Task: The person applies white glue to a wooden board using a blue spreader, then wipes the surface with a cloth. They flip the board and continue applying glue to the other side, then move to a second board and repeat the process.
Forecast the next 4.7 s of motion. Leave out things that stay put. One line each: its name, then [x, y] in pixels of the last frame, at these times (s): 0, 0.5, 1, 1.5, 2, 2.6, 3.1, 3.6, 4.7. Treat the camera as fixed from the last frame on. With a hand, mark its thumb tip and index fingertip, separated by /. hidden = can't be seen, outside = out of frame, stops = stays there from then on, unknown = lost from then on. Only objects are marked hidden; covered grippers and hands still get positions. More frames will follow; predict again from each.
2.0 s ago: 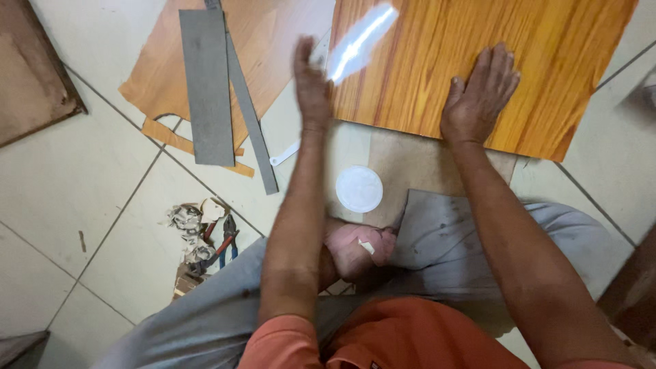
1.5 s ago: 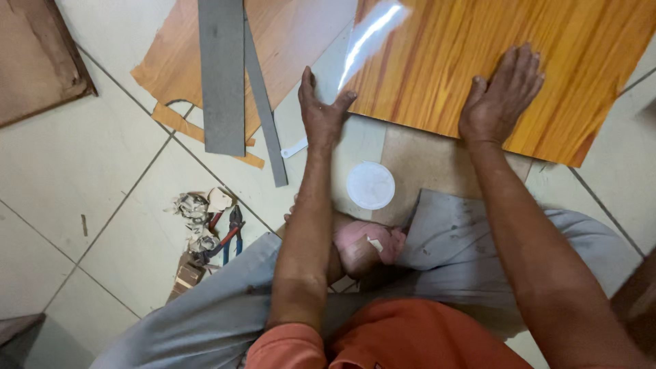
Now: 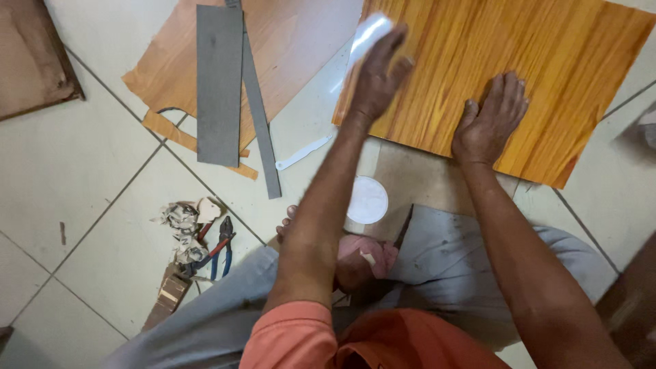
left hand: [418, 60]/[407, 23] [380, 36]/[372, 6] [472, 89]/[483, 68] outside [409, 3]/outside [461, 9]/outside [407, 16]/[415, 15] [378, 41]/[380, 22] [340, 99]/[298, 67]
right hand: [470, 100]/[498, 75] [526, 95]/[572, 72] [527, 112]/[569, 91] [534, 119]/[577, 99] [536, 119]/[577, 101] [534, 118]/[577, 97] [532, 118]/[576, 98] [536, 114]/[578, 94] [533, 113]/[576, 89]

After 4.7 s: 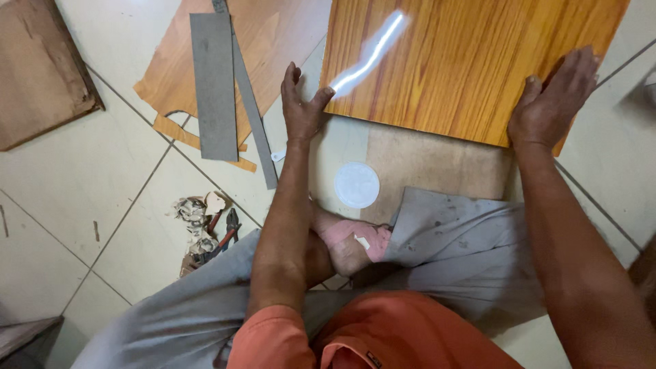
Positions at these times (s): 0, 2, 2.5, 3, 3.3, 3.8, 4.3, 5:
left hand: [332, 89]/[290, 63] [446, 105]/[435, 76] [449, 96]/[450, 79] [452, 111]/[460, 96] [445, 99]/[450, 86] outside outside [411, 8]/outside

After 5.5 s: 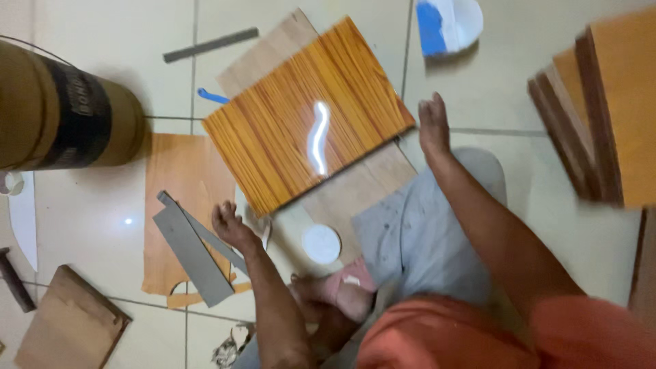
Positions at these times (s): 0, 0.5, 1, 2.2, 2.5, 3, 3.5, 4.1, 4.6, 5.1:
crumpled off-white cloth: hidden hidden hidden hidden hidden hidden hidden [316, 87] [305, 92] [289, 123]
left hand: [222, 205]/[217, 203] [237, 216]/[238, 212] [247, 217]/[238, 211] [264, 212]/[253, 209] [302, 204]/[293, 200] [321, 209]/[314, 203] [329, 210]/[314, 202] [317, 199]/[308, 195] [304, 189]/[293, 182] [326, 140]/[302, 124]
right hand: [419, 98]/[433, 86] [434, 90]/[411, 97] [422, 91]/[408, 97] [416, 94]/[409, 107] [404, 116]/[417, 102] [387, 166]/[401, 149] [395, 146]/[396, 149] [362, 189]/[363, 169] [321, 111]/[316, 82] [330, 144]/[323, 133]

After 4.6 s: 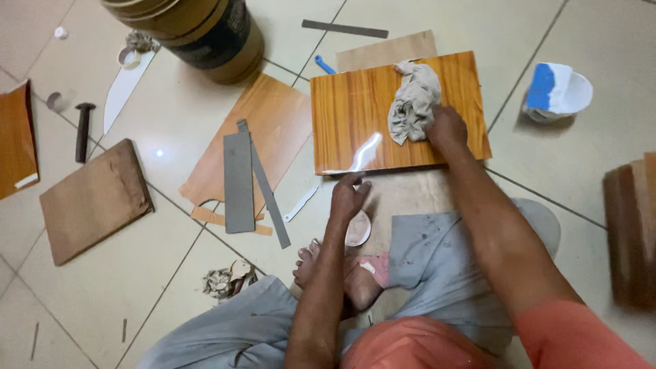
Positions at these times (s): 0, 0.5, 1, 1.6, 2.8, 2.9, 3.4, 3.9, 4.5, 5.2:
crumpled off-white cloth: [414, 103] [383, 122] [342, 100] [436, 74] [435, 135] [429, 131] [383, 104] [395, 107] [387, 107] [420, 131]
left hand: [370, 182]/[362, 172] [408, 151]/[395, 128] [368, 114]/[342, 99] [465, 84]/[458, 67] [436, 169]/[442, 149] [414, 159]/[427, 140] [389, 130]/[389, 110] [403, 132]/[406, 121] [404, 125]/[398, 122] [417, 158]/[418, 136]
right hand: [421, 124]/[429, 98] [410, 156]/[408, 145] [427, 132]/[425, 128] [422, 138]/[422, 135] [475, 116]/[474, 107] [479, 114]/[477, 107] [485, 109]/[477, 104] [472, 110]/[468, 106] [466, 111]/[463, 106] [473, 113]/[463, 112]

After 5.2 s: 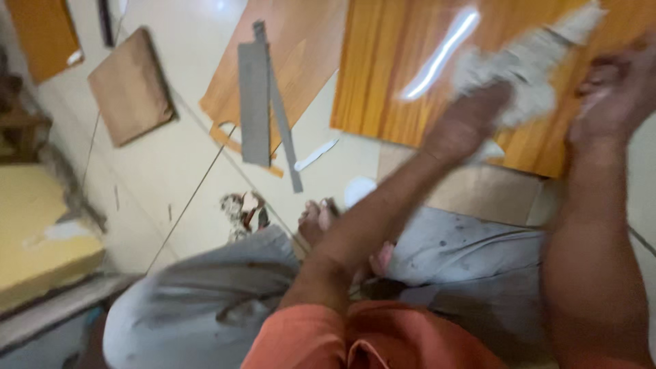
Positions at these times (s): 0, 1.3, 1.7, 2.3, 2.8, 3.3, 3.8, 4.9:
crumpled off-white cloth: [518, 74] [553, 81] [516, 87] [587, 123] [528, 109] [484, 107] [357, 45] [273, 136]
left hand: [493, 118]/[511, 83] [522, 78]/[539, 70] [502, 129]/[532, 109] [580, 155]/[590, 147] [483, 134]/[507, 103] [453, 128]/[464, 103] [352, 17]/outside [317, 124]/[313, 117]

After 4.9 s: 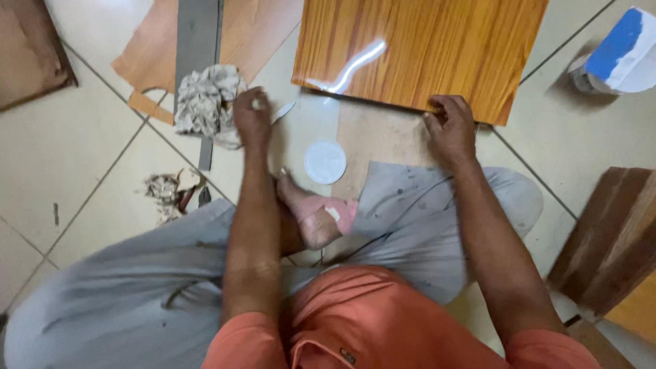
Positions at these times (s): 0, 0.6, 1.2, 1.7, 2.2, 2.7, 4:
round white plastic lid: [325, 162] [325, 162] [324, 161] [327, 160] [296, 139] [298, 141] [290, 139]
left hand: [264, 92]/[259, 85] [316, 132]/[313, 126] [325, 130]/[328, 128] [325, 128]/[328, 128] [283, 106]/[281, 98] [326, 120]/[323, 111] [326, 77]/[332, 84]
right hand: [427, 115]/[433, 101] [406, 142]/[409, 130] [405, 150]/[410, 138] [399, 155]/[402, 144] [393, 154]/[394, 142] [396, 149]/[399, 139] [470, 98]/[456, 91]

